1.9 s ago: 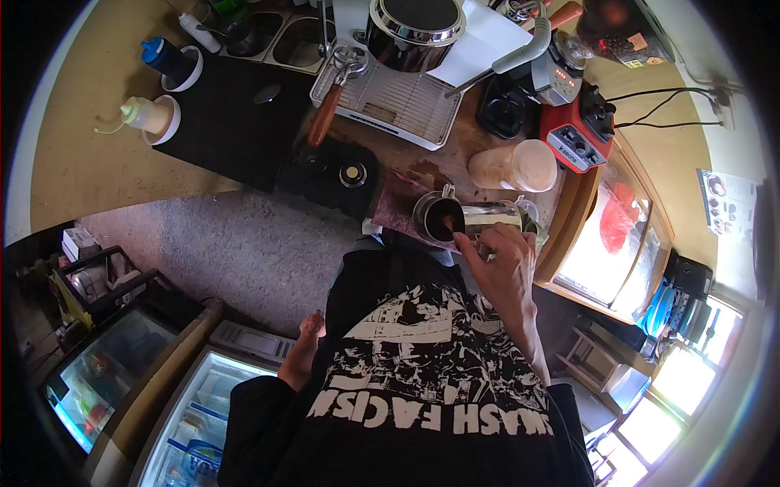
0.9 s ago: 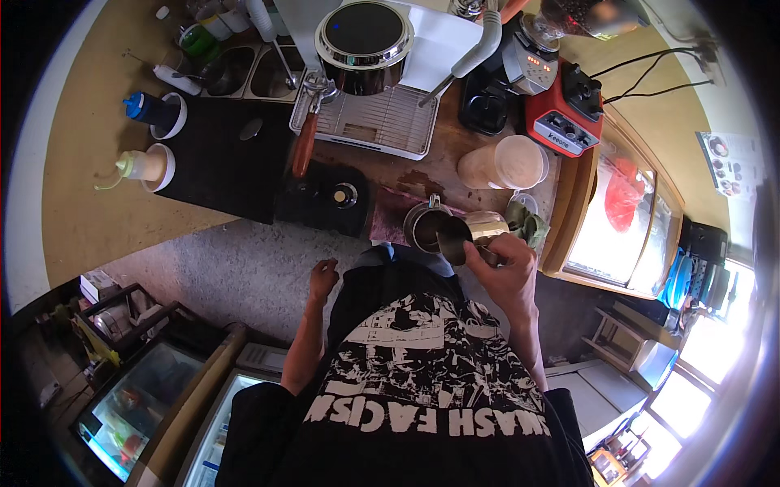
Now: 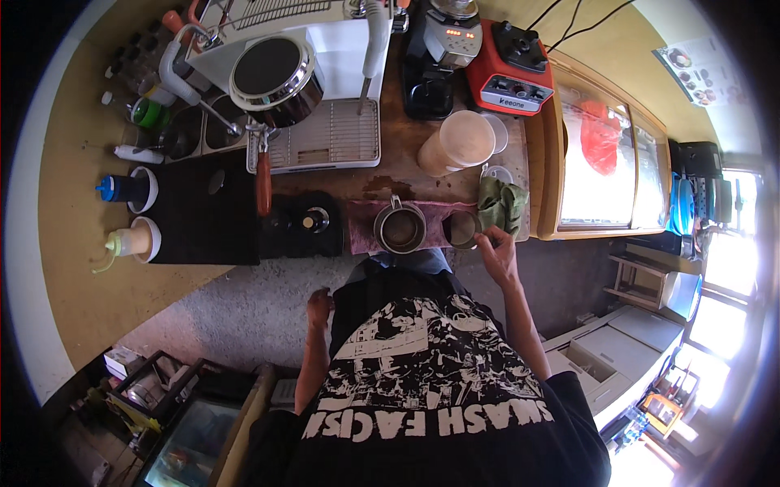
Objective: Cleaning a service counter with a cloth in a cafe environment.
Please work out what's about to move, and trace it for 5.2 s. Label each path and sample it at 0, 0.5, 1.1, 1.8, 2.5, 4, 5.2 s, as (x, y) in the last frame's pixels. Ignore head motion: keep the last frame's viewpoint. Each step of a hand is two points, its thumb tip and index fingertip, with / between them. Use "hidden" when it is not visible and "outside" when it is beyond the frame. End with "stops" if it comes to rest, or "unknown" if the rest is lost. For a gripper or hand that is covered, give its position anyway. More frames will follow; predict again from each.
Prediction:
small steel pouring pitcher: (462, 229) (445, 226) stops
green cleaning cloth: (501, 206) (501, 206) (507, 208) (493, 202) (516, 200) (562, 199) (564, 215)
left hand: (327, 288)/(330, 287) (341, 254)/(339, 253) (400, 183)/(396, 181) (386, 195)/(383, 194) (371, 221)/(368, 219) (510, 261)/(496, 227) (502, 242)/(502, 223)
right hand: (476, 236)/(479, 242) (442, 233)/(445, 232) (477, 210)/(495, 200) (470, 208)/(486, 193) (500, 211)/(511, 195) (531, 198)/(563, 171) (549, 189)/(560, 179)

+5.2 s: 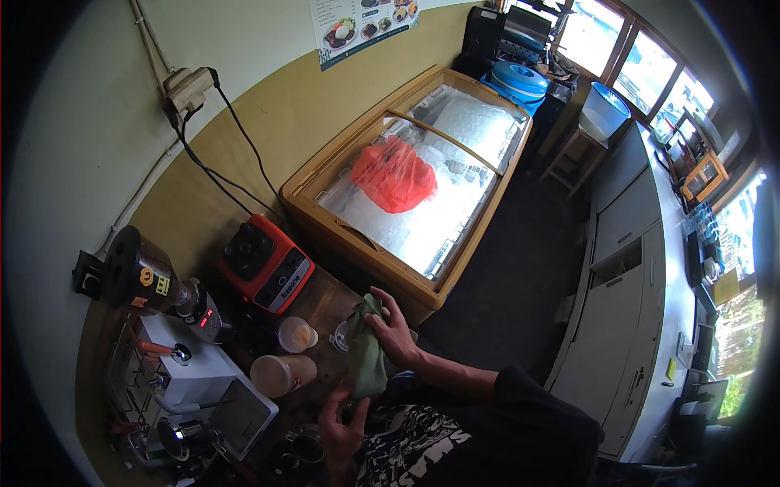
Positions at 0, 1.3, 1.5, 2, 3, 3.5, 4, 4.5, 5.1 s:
green cleaning cloth: (364, 351) (383, 337) (385, 345) (385, 350) (390, 360) (390, 362) (389, 363) (390, 360) (419, 335)
left hand: (363, 402)/(351, 390) (381, 432)/(376, 418) (393, 440)/(396, 423) (424, 442)/(454, 420) (414, 434)/(459, 420) (399, 442)/(442, 428) (421, 427)/(464, 415) (387, 423)/(424, 433) (369, 423)/(383, 428)
right hand: (366, 315)/(372, 288) (383, 300)/(383, 288) (384, 309)/(385, 300) (383, 319)/(387, 310) (387, 326)/(394, 320) (387, 330)/(395, 323) (389, 329)/(396, 323) (390, 326)/(397, 322) (412, 298)/(410, 296)

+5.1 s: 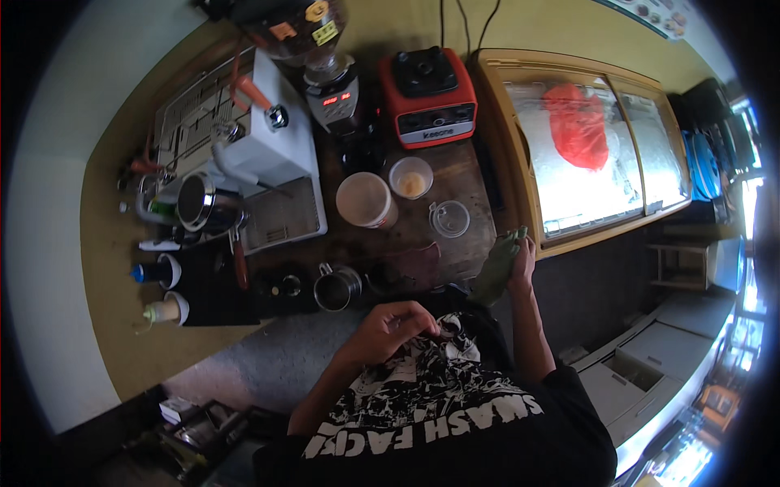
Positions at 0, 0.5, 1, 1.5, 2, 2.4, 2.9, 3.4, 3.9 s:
green cleaning cloth: (495, 268) (465, 248) (482, 246) (505, 234) (456, 280) (424, 367) (516, 343) (579, 421) (611, 463)
left hand: (425, 318)/(429, 331) (351, 311)/(362, 320) (311, 312)/(320, 320) (294, 343)/(304, 350) (357, 343)/(360, 351) (418, 360)/(418, 342) (481, 337)/(480, 328) (607, 377)/(605, 369) (635, 443)/(638, 440)
right hand: (519, 235)/(516, 230) (468, 246)/(491, 226) (509, 232)/(508, 222) (531, 215)/(513, 204) (470, 284)/(473, 259) (429, 355)/(431, 332) (543, 350)/(559, 331) (582, 446)/(595, 443) outside

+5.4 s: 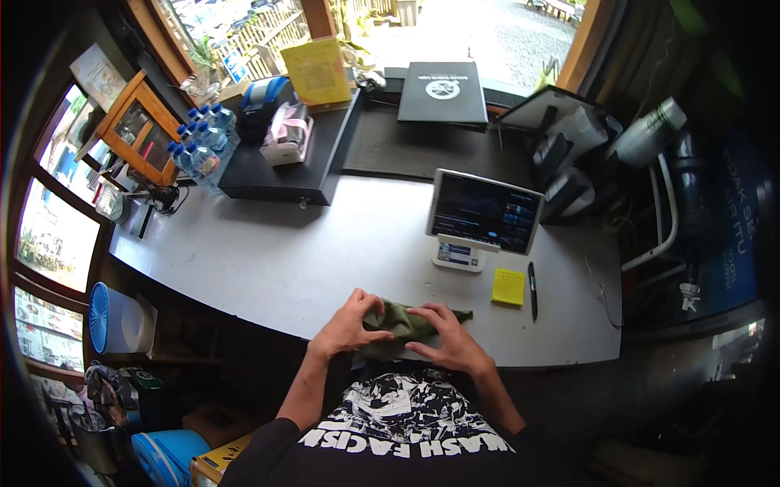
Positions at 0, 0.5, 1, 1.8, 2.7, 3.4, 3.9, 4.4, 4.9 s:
green cleaning cloth: (401, 329) (383, 333) (379, 293) (360, 269) (218, 258) (188, 239) (201, 241) (214, 249) (209, 252)
left hand: (390, 336)/(381, 309) (345, 309)/(351, 310) (323, 300)/(321, 287) (257, 294)/(253, 282) (197, 318)/(197, 312) (158, 273)/(157, 271) (155, 245)/(151, 247) (159, 247)/(156, 249) (160, 252)/(157, 254)
right hand: (414, 342)/(411, 313) (412, 344)/(401, 321) (354, 297)/(371, 269) (337, 266)/(355, 243) (212, 273)/(209, 249) (184, 253)/(180, 232) (195, 244)/(199, 227) (207, 248)/(217, 231) (204, 250)/(214, 234)

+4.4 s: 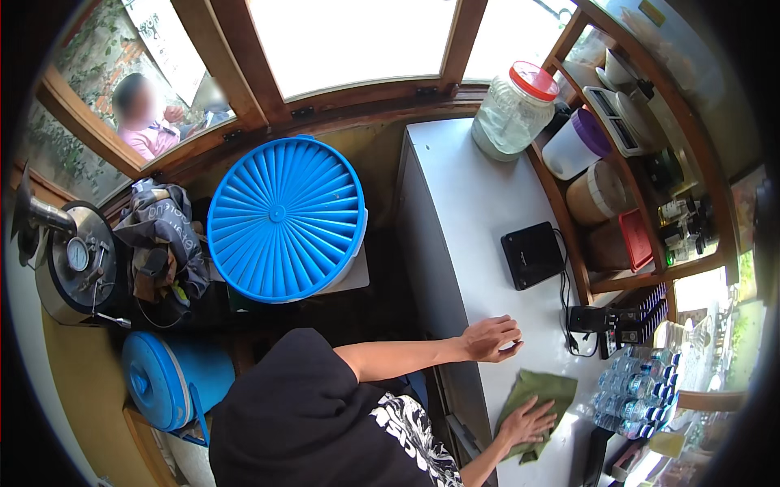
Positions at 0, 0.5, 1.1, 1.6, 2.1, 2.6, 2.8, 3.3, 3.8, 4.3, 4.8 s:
green cleaning cloth: (534, 414) (533, 419) (517, 390) (525, 406) (518, 408) (522, 403) (516, 422) (517, 421) (523, 420) (526, 412) (538, 408)
left hand: (520, 344)/(515, 340) (510, 341)/(505, 340) (501, 331)/(494, 331) (501, 334)/(494, 333) (498, 334)/(490, 334) (497, 333)/(489, 334) (496, 332)/(488, 334) (495, 334)/(487, 336) (496, 333)/(487, 337) (499, 336)/(490, 336) (502, 336)/(494, 338)
right hand: (530, 397)/(551, 399) (531, 404)/(551, 409) (510, 387)/(534, 384) (517, 400)/(540, 404) (513, 406)/(535, 410) (516, 389)/(537, 398) (512, 410)/(536, 413) (510, 411)/(540, 414) (516, 409)/(543, 411) (525, 400)/(550, 403) (536, 398)/(560, 403)

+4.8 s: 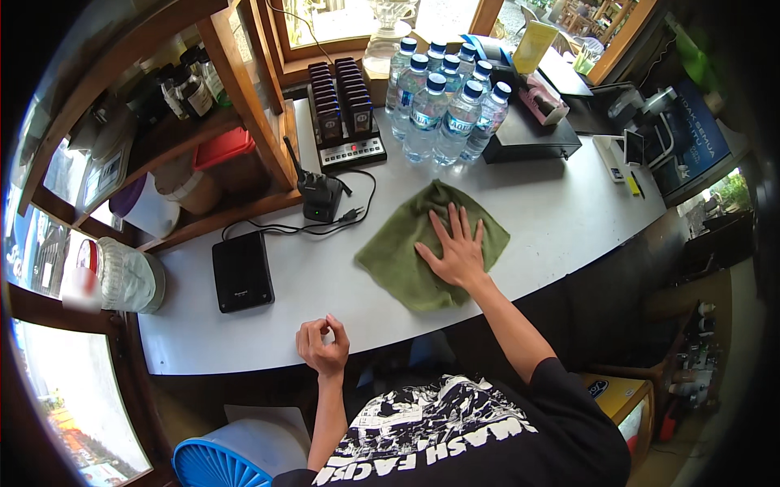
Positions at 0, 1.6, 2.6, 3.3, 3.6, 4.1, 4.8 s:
green cleaning cloth: (431, 247) (438, 263) (396, 290) (372, 289) (390, 297) (403, 292) (468, 257)
left hand: (327, 315)/(328, 326) (341, 306)/(338, 315) (361, 291)/(348, 287) (418, 285)/(388, 250) (428, 299)/(411, 262) (444, 302)/(426, 263) (378, 304)/(370, 293)
right hand: (418, 251)/(431, 214) (448, 263)/(451, 228) (396, 295)/(392, 256) (487, 227)/(503, 206) (484, 228)/(498, 209) (464, 247)/(471, 225) (466, 243)/(475, 218)

